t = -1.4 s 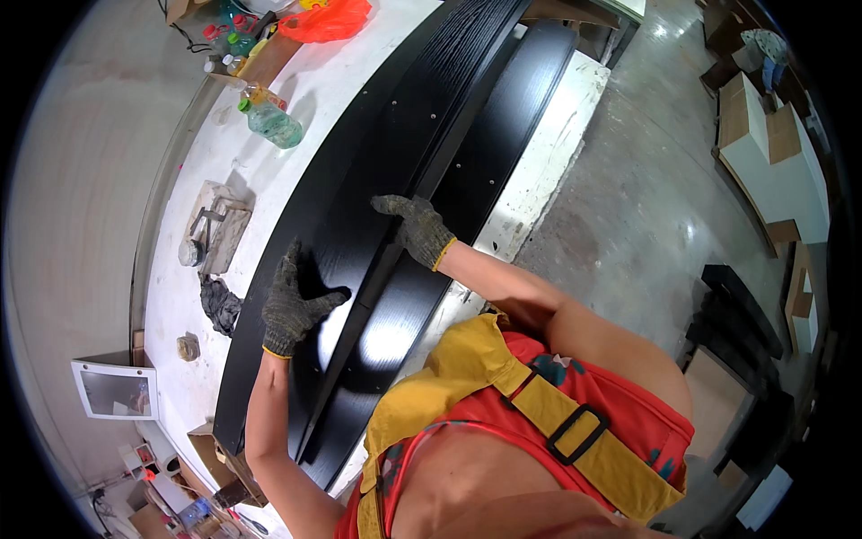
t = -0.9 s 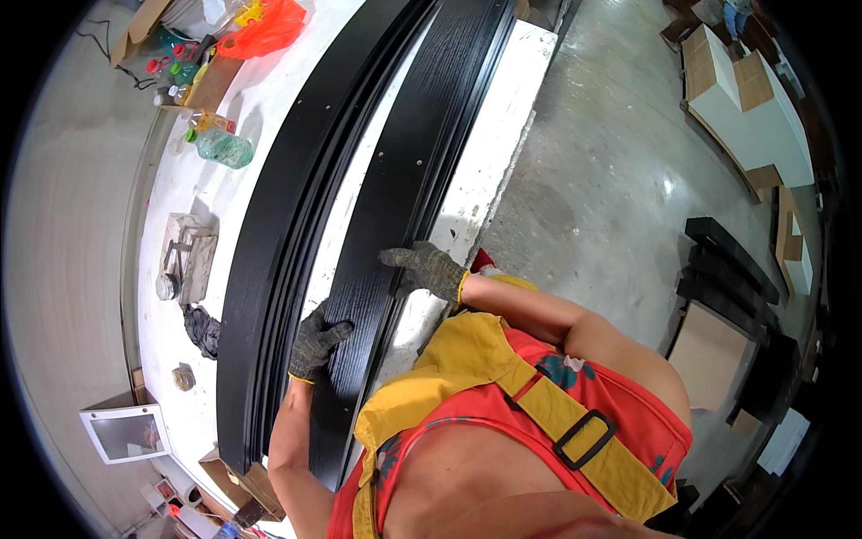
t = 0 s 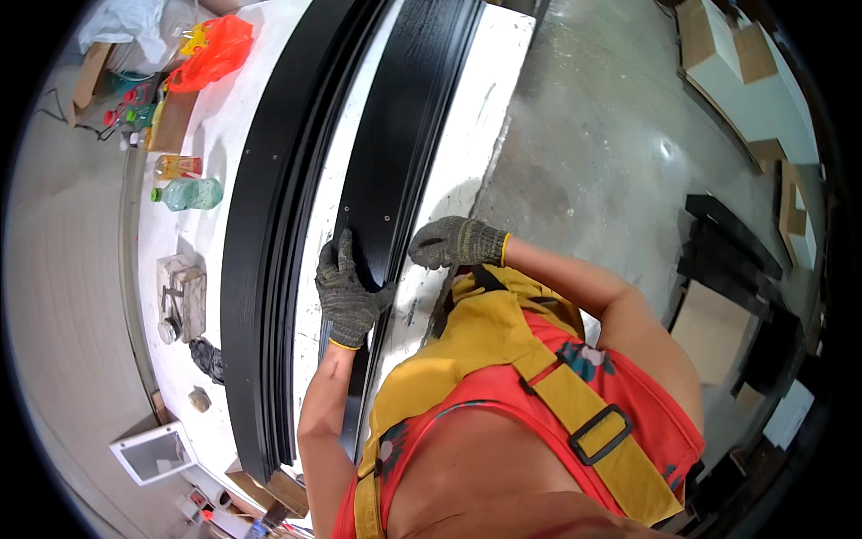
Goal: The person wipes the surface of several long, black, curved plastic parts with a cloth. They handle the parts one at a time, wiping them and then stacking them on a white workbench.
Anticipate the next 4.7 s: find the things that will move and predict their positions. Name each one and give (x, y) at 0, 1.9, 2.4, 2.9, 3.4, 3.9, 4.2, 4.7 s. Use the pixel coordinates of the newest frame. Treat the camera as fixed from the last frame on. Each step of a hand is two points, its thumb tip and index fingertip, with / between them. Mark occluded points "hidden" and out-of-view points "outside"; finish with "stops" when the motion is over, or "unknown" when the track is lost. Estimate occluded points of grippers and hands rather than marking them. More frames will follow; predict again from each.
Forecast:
bunch of long black boards: (374, 216) (387, 213) (392, 218) (406, 212) (403, 215) (399, 221) (395, 228) (376, 341)
left hand: (388, 287)/(340, 231) (432, 155)/(373, 95) (436, 148)/(376, 96) (436, 141)/(386, 83) (440, 140)/(383, 86) (425, 26)/(399, 27) (431, 39)/(404, 33) (370, 280)/(325, 258)
right hand: (417, 261)/(415, 258) outside outside (490, 11)/(469, 5) (489, 15)/(476, 8) (491, 29)/(480, 11) (484, 36)/(474, 15) (467, 135)/(458, 120)

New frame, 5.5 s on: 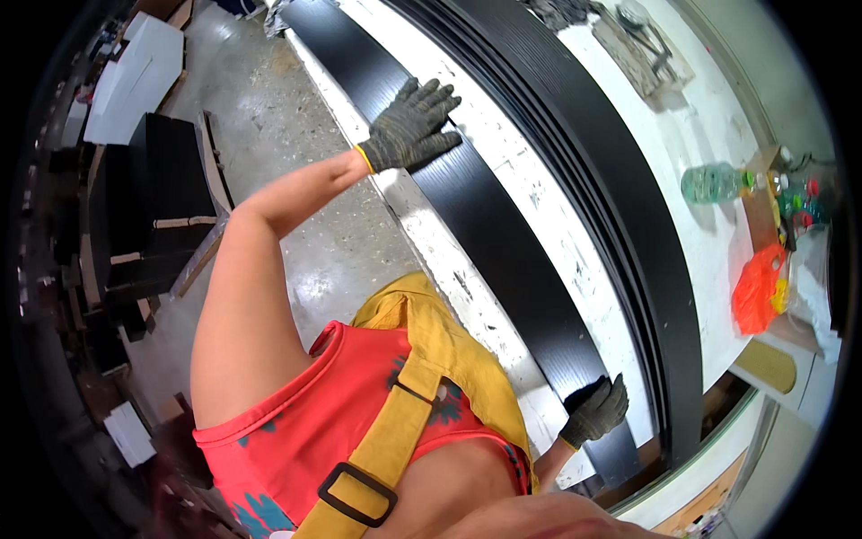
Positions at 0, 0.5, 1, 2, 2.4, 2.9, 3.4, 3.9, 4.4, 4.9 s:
bunch of long black boards: (492, 236) (490, 214) (450, 185) (444, 229) (534, 259) (534, 259) (523, 234) (501, 236) (494, 243) (490, 247)
small grey wiping pad: hidden hidden hidden outside (553, 151) (605, 464) (600, 483) (611, 470) stops
left hand: (458, 142)/(461, 97) (433, 101)/(437, 65) outside outside (527, 167)/(581, 149) (600, 463)/(668, 422) (585, 422)/(648, 422) (584, 423)/(645, 422) stops
right hand: (607, 383)/(620, 379) (526, 265)/(554, 246) (559, 292)/(571, 285) (544, 235)/(563, 232) (498, 171)/(574, 183) (599, 457)/(617, 463) (594, 487)/(606, 480) (605, 472)/(621, 468) (606, 470)/(622, 465) (611, 469)/(628, 464)

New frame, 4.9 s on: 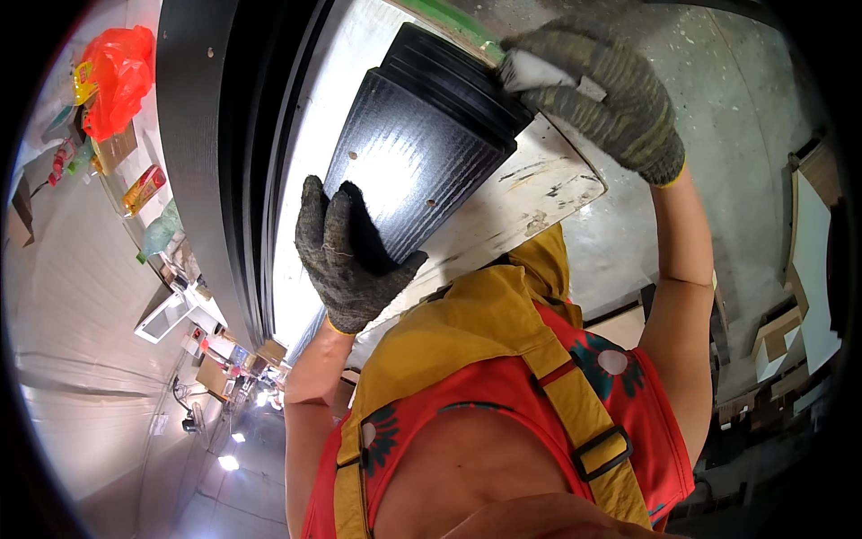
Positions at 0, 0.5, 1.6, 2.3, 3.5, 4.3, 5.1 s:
bunch of long black boards: (393, 202) (380, 195) (367, 187) (388, 176) (405, 240) (344, 318) (387, 214)
small grey wiping pad: (539, 73) hidden (603, 135) (377, 133) (131, 332) (211, 204) (187, 317)
left hand: (418, 253)/(343, 190) (417, 253)/(343, 188) (416, 245)/(342, 187) (415, 240)/(344, 184) (356, 271)/(314, 263) (374, 286)/(337, 269) (373, 260)/(344, 200)
right hand: (538, 91)/(516, 40) outside (580, 141)/(578, 84) (425, 76)/(391, 22) (171, 97)/(169, 47) (206, 171)/(206, 155) (554, 216)/(564, 166)

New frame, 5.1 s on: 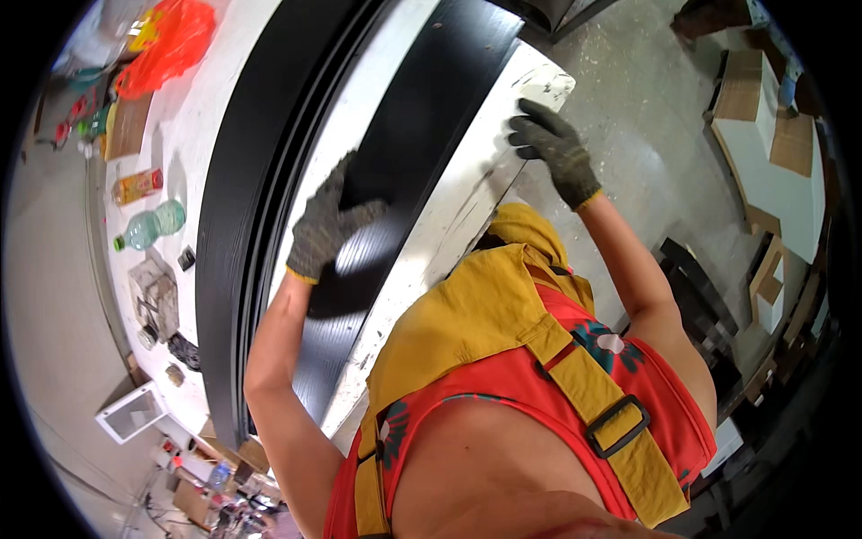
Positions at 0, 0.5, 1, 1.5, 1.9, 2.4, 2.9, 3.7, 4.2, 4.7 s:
bunch of long black boards: (384, 189) (367, 185) (366, 205) (391, 175) (375, 171) (362, 192) (365, 191) (364, 185) (353, 185) (361, 200)
left hand: (378, 208)/(352, 158) (397, 125)/(371, 97) (410, 146)/(373, 121) (432, 189)/(379, 87) (424, 162)/(375, 77) (400, 116)/(382, 103) (401, 112)/(384, 101) (403, 119)/(385, 94) (390, 108)/(377, 94) (378, 128)/(347, 90)
right hand: (518, 125)/(514, 105) (451, 139)/(452, 118) (427, 156)/(436, 134) (489, 131)/(481, 97) (459, 155)/(472, 88) (441, 165)/(455, 103) (443, 158)/(464, 94) (463, 131)/(481, 78) (438, 137)/(463, 71) (466, 160)/(455, 124)

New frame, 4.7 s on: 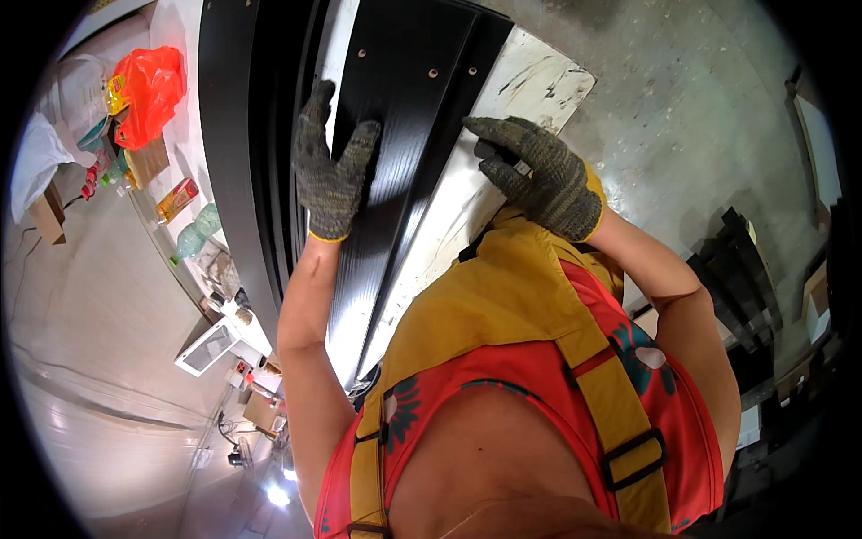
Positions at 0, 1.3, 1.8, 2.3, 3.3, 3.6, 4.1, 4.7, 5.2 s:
small grey wiping pad: (241, 299) (247, 223) (206, 255) (577, 86) (528, 45) (540, 49) (529, 50) (528, 71) (543, 58)
left hand: (378, 129)/(332, 90) (360, 203)/(350, 171) (388, 204)/(372, 174) (373, 215)/(340, 181) (356, 217)/(328, 191) stops
right hand: (485, 162)/(465, 123) (246, 227)/(246, 211) (199, 256)/(201, 258) (616, 87)/(588, 30) (533, 50)/(528, 12) (544, 57)/(538, 16) (540, 55)/(535, 17) (532, 72)/(528, 38) (541, 60)/(545, 28)

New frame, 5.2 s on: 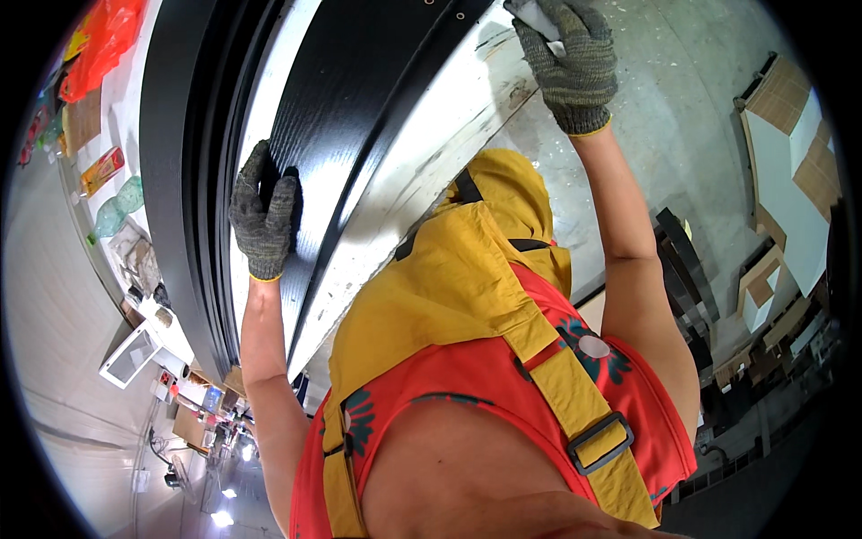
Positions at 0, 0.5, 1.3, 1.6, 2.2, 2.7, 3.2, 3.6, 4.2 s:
small grey wiping pad: (533, 18) (527, 14) (514, 25) (556, 12) (514, 13) (517, 21) (519, 24) (526, 18) (463, 69)
right hand: (524, 25)/outside (518, 18)/outside (511, 31)/outside (544, 1)/outside (507, 23)/outside (507, 27)/outside (512, 33)/outside (519, 28)/outside (458, 87)/(449, 43)

